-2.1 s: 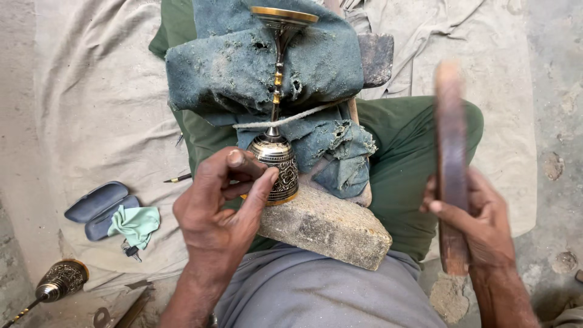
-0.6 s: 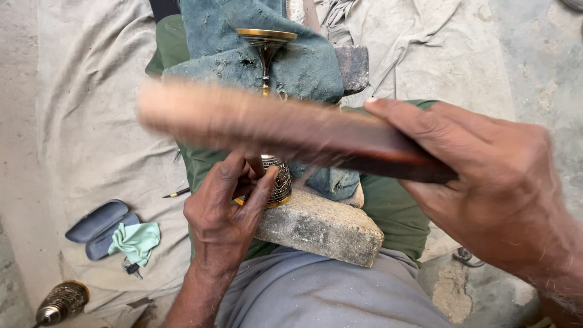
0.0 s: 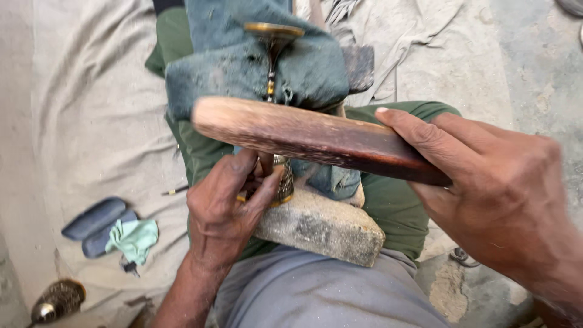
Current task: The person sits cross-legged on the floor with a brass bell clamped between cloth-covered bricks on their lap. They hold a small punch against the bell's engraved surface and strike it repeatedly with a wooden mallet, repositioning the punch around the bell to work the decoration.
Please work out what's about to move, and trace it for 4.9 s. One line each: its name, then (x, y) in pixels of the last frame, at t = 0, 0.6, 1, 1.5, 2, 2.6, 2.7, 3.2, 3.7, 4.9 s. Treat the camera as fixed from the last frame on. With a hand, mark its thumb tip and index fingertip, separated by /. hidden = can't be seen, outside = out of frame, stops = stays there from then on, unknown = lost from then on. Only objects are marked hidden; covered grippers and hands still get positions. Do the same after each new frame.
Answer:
wooden mallet stick: (326, 139) (320, 148) (306, 130) (316, 134) (498, 114) (470, 126) (409, 164) (453, 156) (522, 152) (467, 189)
small brown-handled punch: (266, 164) (273, 170) (275, 173) (248, 187) (284, 170) (283, 176) (278, 180) (285, 184) (287, 185) (282, 192)
engraved goblet-shaped brass bell: (271, 97) (271, 97) (271, 97) (271, 97) (280, 137) (270, 141) (270, 136) stops
left hand: (279, 172)/(264, 150) (282, 178)/(268, 150) (281, 185)/(271, 159) (269, 188)/(254, 160) (288, 193)/(282, 152) (281, 198)/(283, 156) (280, 199)/(284, 154) (279, 206)/(295, 165) (278, 209)/(300, 173) (274, 206)/(295, 175)
right hand: (409, 172)/(388, 107) (382, 178)/(378, 124) (363, 181)/(355, 129) (344, 189)/(361, 162) (408, 175)/(426, 147) (438, 178)/(447, 161) (441, 183)/(451, 162) (444, 191)/(451, 175) (440, 188)/(448, 174) (451, 196)/(461, 187)

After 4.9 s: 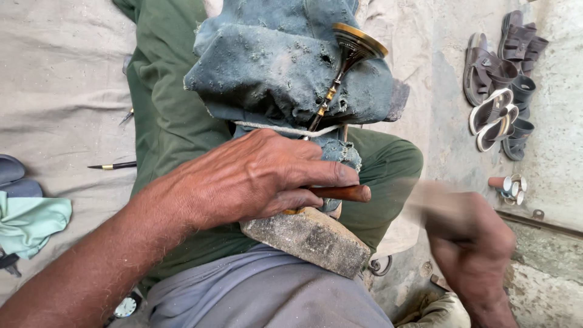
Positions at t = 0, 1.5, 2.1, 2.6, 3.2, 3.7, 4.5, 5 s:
wooden mallet stick: (442, 211) (422, 168) (371, 169) (371, 158) (379, 183) (402, 188) (477, 216) (479, 223)
small brown-handled punch: (337, 192) (335, 167) (304, 163) (305, 153) (328, 171) (338, 174) (342, 178) (342, 182)
left hand: (321, 203)/(360, 178) (322, 189)/(343, 148) (312, 161)/(315, 145) (308, 150)/(309, 141) (310, 190)/(337, 165) (323, 197)/(354, 162) (326, 196)/(360, 172) (322, 195)/(358, 165)
right hand: (426, 214)/(438, 208) (431, 198)/(437, 185) (402, 193)/(417, 168) (401, 174)/(404, 164) (412, 209)/(423, 199) (418, 209)/(429, 196) (419, 212)/(430, 200) (422, 215)/(435, 206)

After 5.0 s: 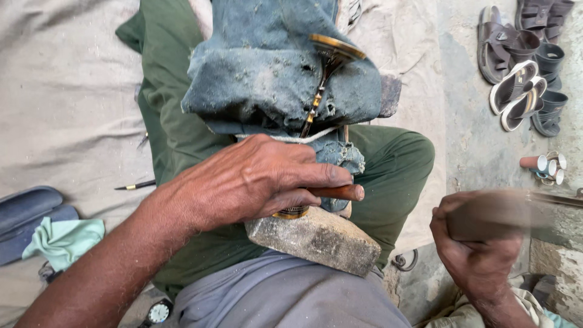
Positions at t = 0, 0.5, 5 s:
wooden mallet stick: (494, 217) (412, 207) (414, 211)
right hand: (433, 214)/(445, 203) (431, 214)/(442, 199) (351, 200)/(354, 202)

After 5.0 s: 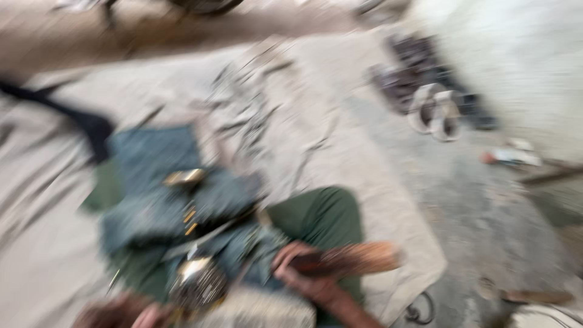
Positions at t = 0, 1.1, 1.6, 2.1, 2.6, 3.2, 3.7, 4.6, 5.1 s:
wooden mallet stick: (342, 261) (269, 195) (220, 182) (219, 222) (295, 155) (313, 170) (322, 208) (241, 271) (281, 217)
small brown-handled punch: hidden (185, 257) (186, 255) (181, 266) (174, 266) (184, 259) (201, 264) (161, 285) (163, 288)
right hand: (280, 274)/(284, 274) (296, 221)/(294, 207) (270, 206)/(261, 196) (269, 203)/(255, 190) (298, 200)/(290, 187) (301, 236)/(304, 219) (340, 247)/(344, 230) (265, 299)/(247, 274) (274, 268)/(279, 252)

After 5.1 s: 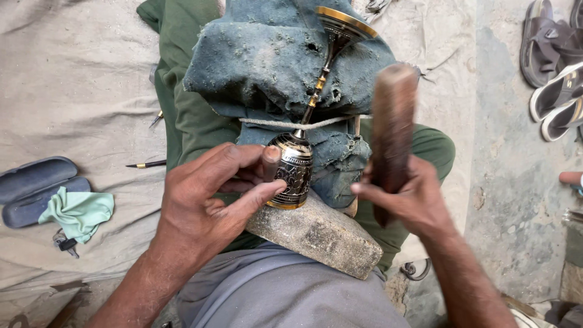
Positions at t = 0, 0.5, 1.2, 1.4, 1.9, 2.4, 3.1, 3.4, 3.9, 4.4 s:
wooden mallet stick: (392, 141) (436, 193) (405, 222) (392, 212) (419, 201) (445, 209) (464, 208) (422, 199) (472, 198) (479, 197)
small brown-handled punch: (270, 164) (344, 183) (350, 207) (351, 205) (346, 195) (347, 197) (348, 192) (347, 190) (345, 188) (343, 186)
left hand: (279, 188)/(277, 152) (326, 210)/(362, 176) (347, 213)/(344, 202) (346, 208)/(348, 196) (334, 206)/(341, 186) (336, 202)/(344, 190) (326, 204)/(355, 180) (325, 203)/(355, 180) (326, 201)/(358, 177) (322, 203)/(361, 176)
right hand: (356, 191)/(366, 177) (393, 227)/(409, 220) (388, 233)/(404, 226) (381, 232)/(396, 228) (388, 230)/(399, 219) (406, 222)/(416, 214) (413, 219)/(424, 213) (414, 217)/(424, 209) (424, 211)/(435, 205) (429, 208)/(443, 201)

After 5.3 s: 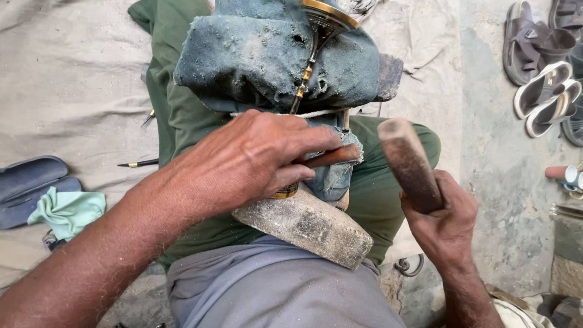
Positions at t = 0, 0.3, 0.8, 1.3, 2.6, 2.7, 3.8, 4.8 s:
wooden mallet stick: (410, 166) (437, 181) (409, 175) (452, 158) (487, 138) (396, 155) (496, 127) (480, 129)
small brown-handled punch: (331, 157) (331, 167) (329, 162) (332, 154) (327, 148) (327, 147) (327, 145) (322, 146)
left hand: (311, 182)/(344, 141) (309, 185)/(336, 155) (312, 184)/(338, 146) (312, 181)/(341, 145) (313, 173)/(336, 129) (311, 174)/(335, 130) (313, 171)/(334, 130) (309, 171)/(329, 126)
right hand: (405, 194)/(413, 188) (409, 192)/(420, 185) (400, 194)/(408, 184) (408, 185)/(418, 176) (407, 178)/(418, 163) (406, 178)/(414, 165) (414, 175)/(422, 160) (426, 178)/(436, 162)

